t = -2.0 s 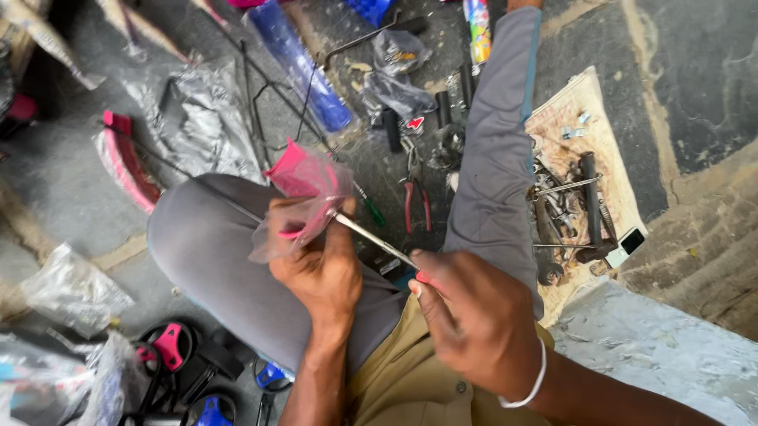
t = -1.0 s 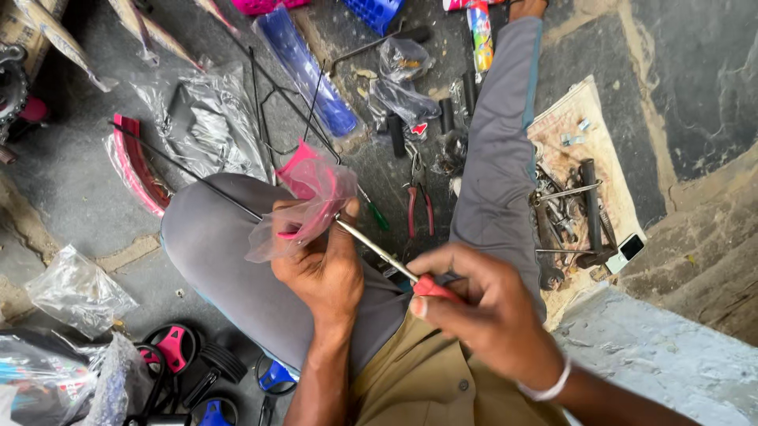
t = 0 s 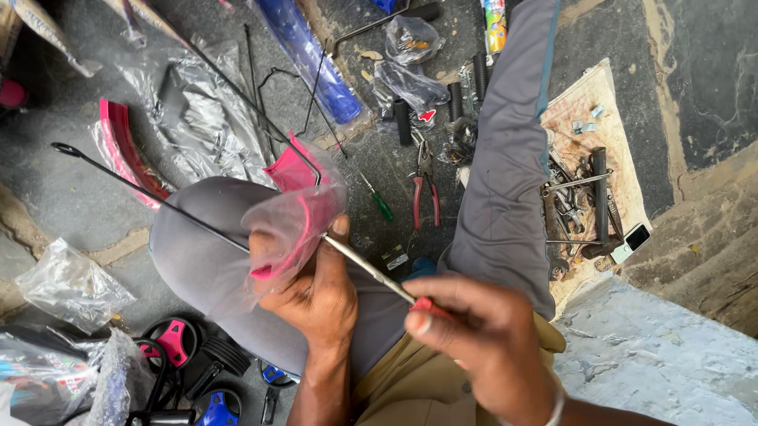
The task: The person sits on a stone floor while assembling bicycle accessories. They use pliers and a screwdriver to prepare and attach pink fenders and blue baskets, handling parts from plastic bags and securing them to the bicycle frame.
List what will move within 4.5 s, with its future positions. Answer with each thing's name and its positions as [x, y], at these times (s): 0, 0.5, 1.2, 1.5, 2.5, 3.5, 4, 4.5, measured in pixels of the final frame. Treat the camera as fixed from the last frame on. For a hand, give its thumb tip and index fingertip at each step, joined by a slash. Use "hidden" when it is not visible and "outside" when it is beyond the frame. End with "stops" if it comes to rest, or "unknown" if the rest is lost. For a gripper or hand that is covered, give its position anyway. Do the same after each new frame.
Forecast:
pink fender with black wire stays: [301, 215] [294, 209] [301, 223] [300, 218] [290, 212] [288, 197] outside [153, 351]
red-handled screwdriver: [412, 301] [409, 286] [413, 308] [408, 298] [409, 300] [414, 304] [389, 213] [328, 240]
left hand: [332, 222]/[313, 214] [334, 215]/[310, 216] [344, 226]/[312, 216] [344, 224]/[324, 219] [330, 219]/[301, 210] [326, 197]/[305, 191] [31, 286]/[2, 280] [241, 333]/[224, 329]
right hand: [420, 315]/[409, 293] [413, 309]/[415, 278] [410, 327]/[423, 293] [422, 316]/[423, 296] [409, 315]/[408, 286] [419, 268]/[399, 285] [383, 209]/[383, 203] [363, 210]/[363, 199]

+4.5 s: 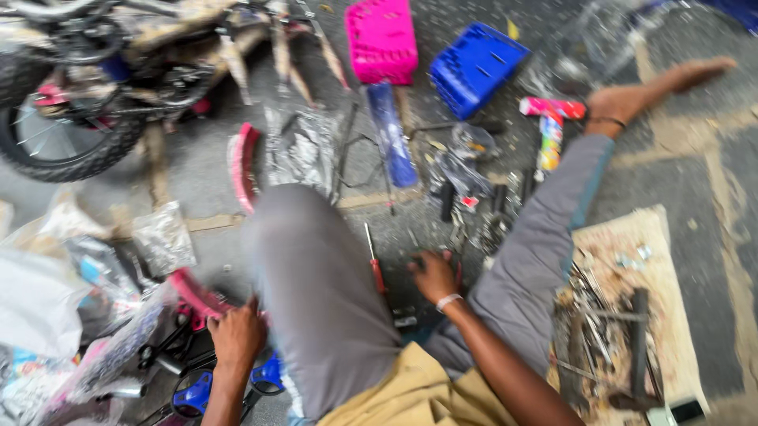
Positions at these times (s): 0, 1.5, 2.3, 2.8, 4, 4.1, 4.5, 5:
pink fender with black wire stays: [201, 298] hidden [181, 293] [181, 293] [181, 293] [181, 293] [181, 293] hidden
pink fender in plastic wrap: [245, 166] [485, 133] [553, 129] [534, 120] [508, 197] [500, 197] [451, 178] [439, 169]
left hand: [268, 317]/[258, 307] [400, 145]/[431, 62] [417, 133]/[419, 54] [405, 79]/[400, 83] [484, 189]/[492, 157] [491, 217]/[500, 192] [464, 172]/[475, 147] [444, 134]/[458, 146]
right hand: [411, 265]/[415, 257] [646, 167]/[622, 142] outside/[738, 145] [694, 187]/[676, 158] [617, 148]/[585, 148] [585, 145]/[563, 148] [465, 211]/[457, 198] [456, 214]/[450, 199]

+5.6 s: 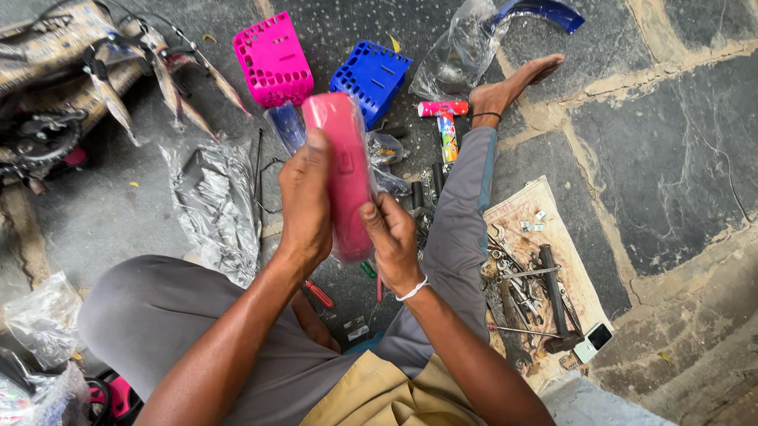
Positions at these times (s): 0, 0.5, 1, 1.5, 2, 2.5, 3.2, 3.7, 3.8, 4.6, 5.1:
pink fender in plastic wrap: [343, 178] [237, 141] [253, 131] [274, 127] [331, 160] [358, 180] [385, 212] [380, 199] [377, 195] [382, 193] [389, 205]
flat metal tire lever: hidden hidden hidden [445, 184] [450, 156] [385, 117] [442, 174] [449, 153] [453, 154] [477, 142] [477, 163]
left hand: [320, 134]/[346, 157] [183, 87]/[203, 110] [209, 84]/[231, 107] [251, 90]/[268, 114] [320, 113]/[342, 131] [351, 129]/[374, 155] [388, 172]/[399, 205] [379, 164]/[386, 200] [372, 163]/[384, 197] [368, 164]/[385, 198] [377, 171]/[394, 196]
right hand: [366, 206]/[366, 221] [369, 217]/[363, 225] [357, 245]/[362, 244] [446, 219]/[458, 217] [455, 197]/[455, 201] [463, 236]/[442, 207] [491, 268]/[463, 225] [497, 259]/[464, 217] [488, 263]/[473, 218] [493, 250]/[486, 214] [475, 271]/[467, 246]

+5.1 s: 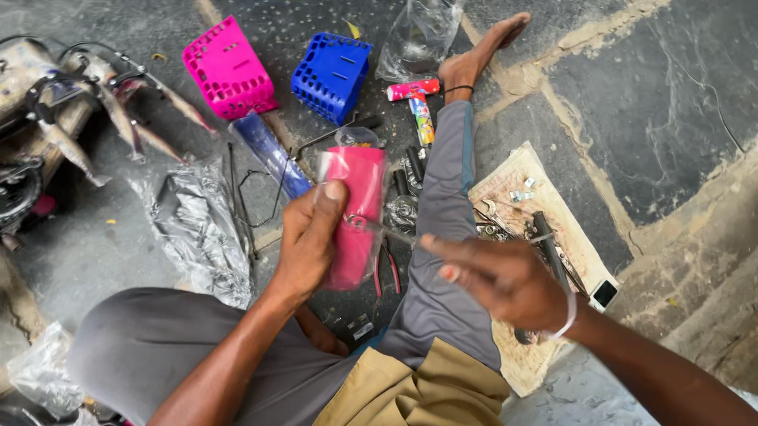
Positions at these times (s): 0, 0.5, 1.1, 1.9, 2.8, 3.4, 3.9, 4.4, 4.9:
pink fender in plastic wrap: [352, 217] [299, 290] [306, 303] [344, 189] [370, 231] [376, 225] [376, 213] [394, 176] [330, 242]
pliers with pink handles: [386, 265] [386, 265] [367, 264] [493, 228] [461, 210] [459, 230] [454, 226] [488, 165] [379, 162]
flat metal tire lever: [400, 235] [380, 177] [366, 221] hidden hidden hidden hidden hidden hidden
left hand: [331, 184]/[357, 204] [244, 225]/[294, 239] [297, 282]/[325, 269] [380, 239]/[367, 199] [384, 246]/[381, 220] [397, 280]/[393, 250] [402, 271]/[397, 240] [392, 276]/[373, 255] [348, 345]/[347, 322]
right hand: [453, 269]/[441, 243] [378, 202]/[383, 198] [364, 248]/[371, 253] [550, 241]/[542, 207] [549, 170]/[580, 147] [491, 224]/[483, 207] [486, 224]/[483, 212] [510, 175]/[487, 163] [408, 199]/[398, 194]

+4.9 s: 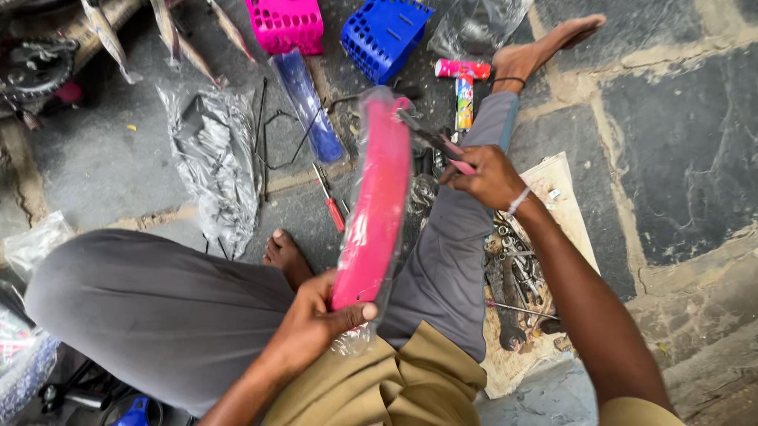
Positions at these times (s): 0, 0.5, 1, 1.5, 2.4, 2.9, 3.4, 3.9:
pink fender in plastic wrap: [375, 207] [332, 238] [289, 230] [255, 174] [291, 125] [268, 74] [303, 84] [341, 122]
pliers with pink handles: [438, 142] [380, 173] [389, 191] [382, 205] stops
green-handled screwdriver: [370, 226] [370, 226] [370, 226] [359, 261] [345, 260] [305, 191] [337, 183] [360, 217]
left hand: [369, 310]/[372, 288] [337, 326]/[337, 300] [320, 300]/[313, 281] [306, 272]/[297, 255] [314, 258]/[305, 253] [272, 168]/[251, 171] [310, 176]/[301, 171] [333, 211]/[332, 198]
right hand: [456, 187]/[447, 179] [407, 200]/[401, 199] [373, 208]/[376, 195] [368, 276]/[366, 264] [365, 259]/[360, 254] [435, 178]/[437, 171] [423, 163]/[428, 154] [418, 144]/[426, 143]

